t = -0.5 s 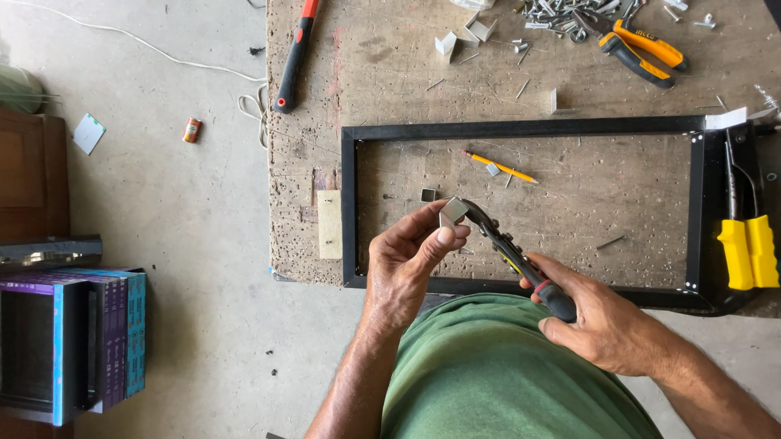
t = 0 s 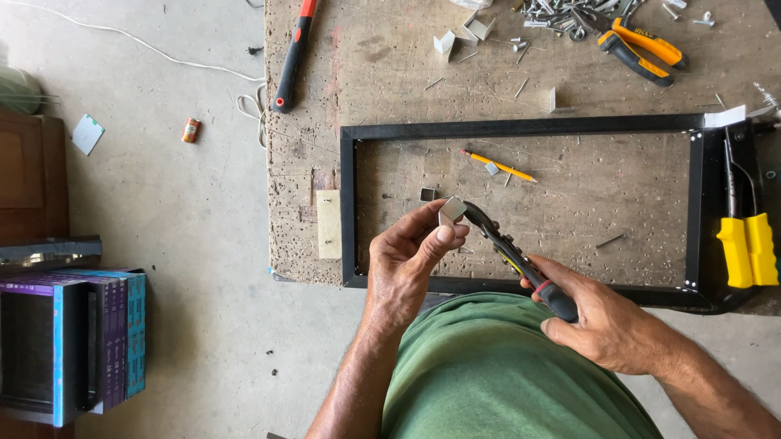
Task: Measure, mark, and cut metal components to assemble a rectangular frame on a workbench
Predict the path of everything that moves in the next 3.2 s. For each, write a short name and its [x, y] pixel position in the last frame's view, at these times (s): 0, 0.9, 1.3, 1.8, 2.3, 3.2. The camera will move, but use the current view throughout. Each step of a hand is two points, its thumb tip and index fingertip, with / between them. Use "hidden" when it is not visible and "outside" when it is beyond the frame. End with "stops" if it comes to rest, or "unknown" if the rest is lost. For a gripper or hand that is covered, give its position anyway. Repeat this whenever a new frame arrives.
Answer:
small metal angle bracket: [453, 211] [453, 215] [452, 222] [449, 220] [453, 221] [455, 228]
left hand: [448, 232]/[447, 202] [452, 231]/[451, 206] [452, 235]/[456, 215] [443, 235]/[447, 212] [449, 234]/[450, 212] [450, 238]/[454, 222]
right hand: [548, 324]/[517, 264] [549, 317]/[519, 270] [530, 320]/[515, 283] [531, 323]/[507, 271] [542, 325]/[516, 269] [533, 319]/[510, 275]

